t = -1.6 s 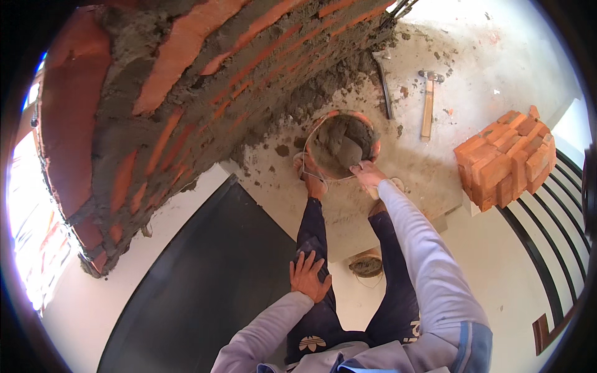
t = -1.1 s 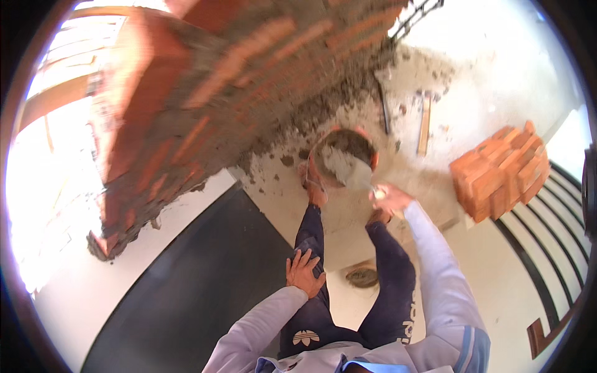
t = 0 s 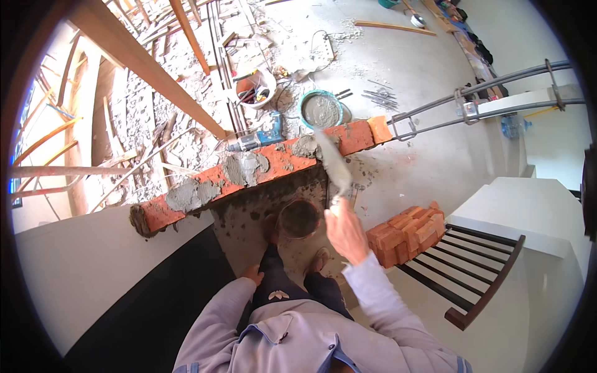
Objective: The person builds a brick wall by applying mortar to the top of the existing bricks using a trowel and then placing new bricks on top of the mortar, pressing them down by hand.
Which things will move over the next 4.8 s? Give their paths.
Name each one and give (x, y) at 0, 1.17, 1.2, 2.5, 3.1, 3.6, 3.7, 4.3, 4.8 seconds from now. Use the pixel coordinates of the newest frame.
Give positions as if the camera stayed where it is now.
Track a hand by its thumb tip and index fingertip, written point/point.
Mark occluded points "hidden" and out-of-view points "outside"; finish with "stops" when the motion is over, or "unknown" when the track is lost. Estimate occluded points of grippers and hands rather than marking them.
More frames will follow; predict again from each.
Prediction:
metal trowel with wooden handle: (339, 177) (335, 182) (343, 179) (338, 166) (342, 221) (305, 228) (303, 229) (295, 227) (301, 231)
left hand: (265, 274)/(258, 266) (254, 256)/(250, 249) (255, 256)/(251, 249) (291, 290)/(281, 283) (295, 298)/(284, 285) (286, 302)/(281, 294) (285, 301)/(280, 293) stops
right hand: (332, 214)/(341, 207) (344, 201)/(336, 207) (352, 199)/(345, 205) (363, 183)/(364, 175) (350, 234)/(352, 230) (305, 233)/(308, 230) (304, 233)/(307, 231) (294, 232)/(298, 233) (306, 248)/(304, 244)

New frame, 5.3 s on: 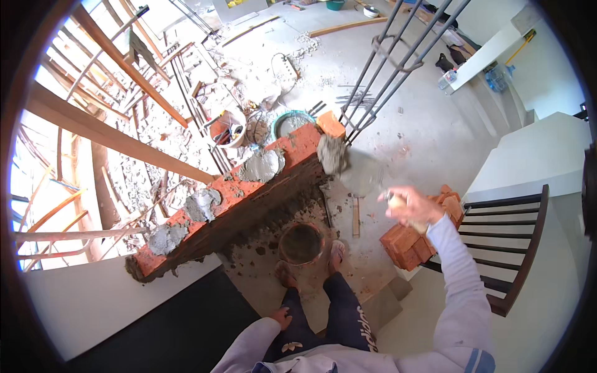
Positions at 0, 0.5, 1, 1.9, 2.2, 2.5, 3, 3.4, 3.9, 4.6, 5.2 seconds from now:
metal trowel with wooden handle: (369, 181) (360, 151) (330, 163) (357, 141) (319, 101) (336, 92) (347, 103) (326, 110) (321, 111) (301, 184) (305, 242)
left hand: (290, 318)/(286, 309) (287, 318)/(279, 311) (288, 301)/(281, 294) (253, 285)/(254, 280) (260, 288)/(260, 285) (253, 288)/(253, 286) (249, 273)/(251, 270) (332, 231)/(332, 207) (276, 262)/(275, 251) (220, 268)/(219, 258) (232, 285)/(230, 277)
right hand: (387, 215)/(381, 202) (368, 177)/(373, 178) (337, 182)/(345, 180) (367, 174)/(371, 165) (334, 106)/(336, 102) (356, 100)/(357, 95) (359, 136)/(364, 125) (333, 119)/(345, 111) (358, 127)/(359, 120) (299, 205)/(301, 211) (305, 256)/(302, 259)

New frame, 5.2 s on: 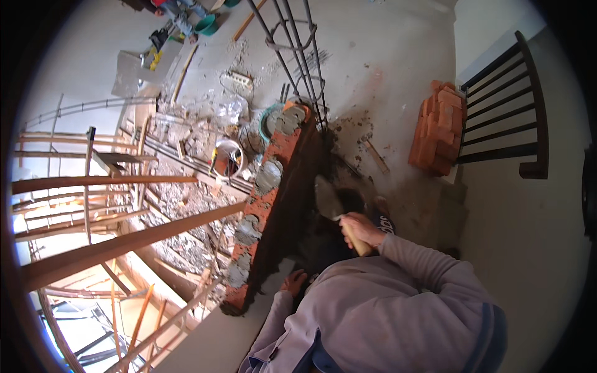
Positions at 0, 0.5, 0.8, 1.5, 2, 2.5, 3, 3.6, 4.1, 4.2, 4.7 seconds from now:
metal trowel with wooden handle: (333, 209) (363, 200) (347, 195) (356, 213) (347, 218) (371, 199) (322, 96) (321, 127) (322, 131) (327, 142) (320, 153)
left hand: (305, 275)/(301, 270) (383, 278)/(362, 274) (387, 280)/(376, 276) (380, 283)/(372, 279) (378, 284)/(370, 280) (367, 275)/(356, 267) (342, 286)/(330, 284) (348, 273)/(338, 271) (344, 272)/(336, 271) (344, 272)/(335, 271) (331, 267)/(323, 263)
right hand: (340, 219)/(340, 223) (373, 214)/(371, 210) (353, 204)/(353, 201) (358, 219)/(361, 220) (353, 226)/(353, 223) (390, 213)/(382, 208) (361, 107)/(350, 99) (332, 143)/(338, 137) (336, 147)/(342, 150) (338, 156)/(344, 158) (330, 167)/(336, 165)

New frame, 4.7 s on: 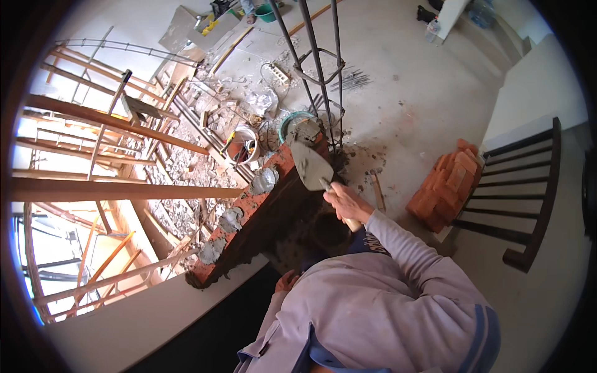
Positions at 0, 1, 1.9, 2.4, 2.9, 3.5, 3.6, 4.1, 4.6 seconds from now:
metal trowel with wooden handle: (319, 177) (300, 181) (349, 232) (337, 233) (346, 237) (333, 235) (332, 236) (345, 233) (322, 130)
left hand: (297, 278)/(292, 272) (270, 273)/(270, 267) (347, 310)/(332, 300) (341, 309)/(334, 304) (338, 312)/(332, 306) (334, 311)/(329, 306) (333, 311)/(329, 306) (327, 303)/(321, 294) (295, 295)/(288, 289)
right hand: (323, 193)/(330, 193) (291, 192)/(291, 198) (361, 250)/(362, 240) (342, 243)/(344, 239) (345, 245)/(348, 244) (332, 243)/(333, 241) (334, 246)/(334, 242) (367, 248)/(359, 241) (358, 139)/(344, 133)

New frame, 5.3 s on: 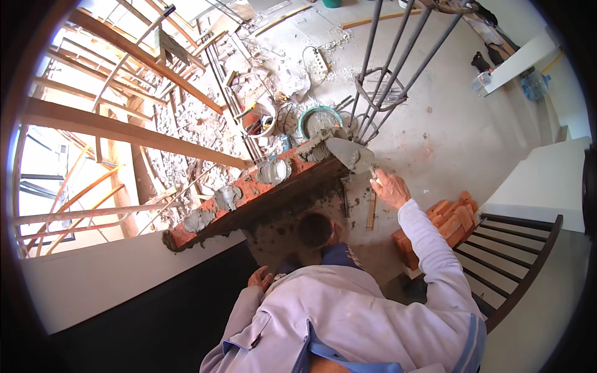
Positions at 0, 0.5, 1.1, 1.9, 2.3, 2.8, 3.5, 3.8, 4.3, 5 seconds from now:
metal trowel with wooden handle: (360, 161) (367, 162) (297, 208) (316, 132) (318, 189) (298, 213) (326, 256) (314, 254) (314, 250) (322, 232)
left hand: (271, 276)/(265, 267) (271, 262)/(268, 256) (248, 249)/(249, 243) (252, 257)/(253, 254) (242, 253)/(244, 249) (241, 258)/(245, 252) (267, 301)/(273, 295) (264, 296)/(269, 291) (268, 300)/(273, 291) (290, 297)/(288, 291)
right hand: (371, 183)/(379, 179) (377, 180)/(386, 179) (306, 209)/(292, 217) (328, 152)/(330, 148) (312, 208)/(323, 210) (300, 216)/(294, 221) (318, 271)/(318, 274) (308, 266)/(309, 270) (311, 270)/(316, 267) (318, 241)/(320, 240)

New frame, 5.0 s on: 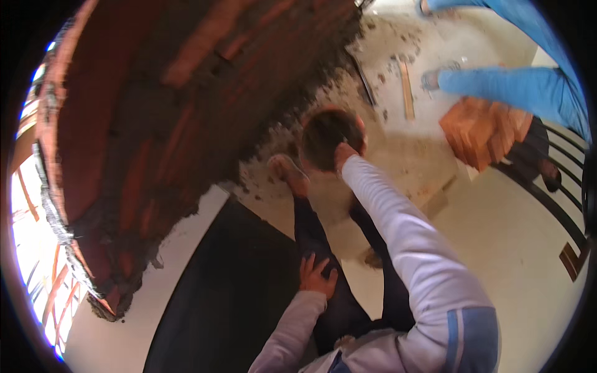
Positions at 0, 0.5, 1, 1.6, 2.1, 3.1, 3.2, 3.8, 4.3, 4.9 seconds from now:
metal trowel with wooden handle: (343, 141) (346, 151) (327, 153) (412, 163) hidden outside outside (371, 149) (343, 158) (355, 160)
left hand: (335, 271)/(326, 259) (338, 275)/(330, 263) (334, 274)/(326, 260) (342, 263)/(328, 244) (324, 264)/(312, 247) (292, 261)/(288, 247) (297, 264)/(292, 247) (343, 287)/(324, 258) (348, 281)/(334, 260) (352, 275)/(337, 257)
right hand: (342, 158)/(345, 155) (346, 162)/(347, 161) (327, 162)/(331, 163) (450, 212)/(434, 194) unknown

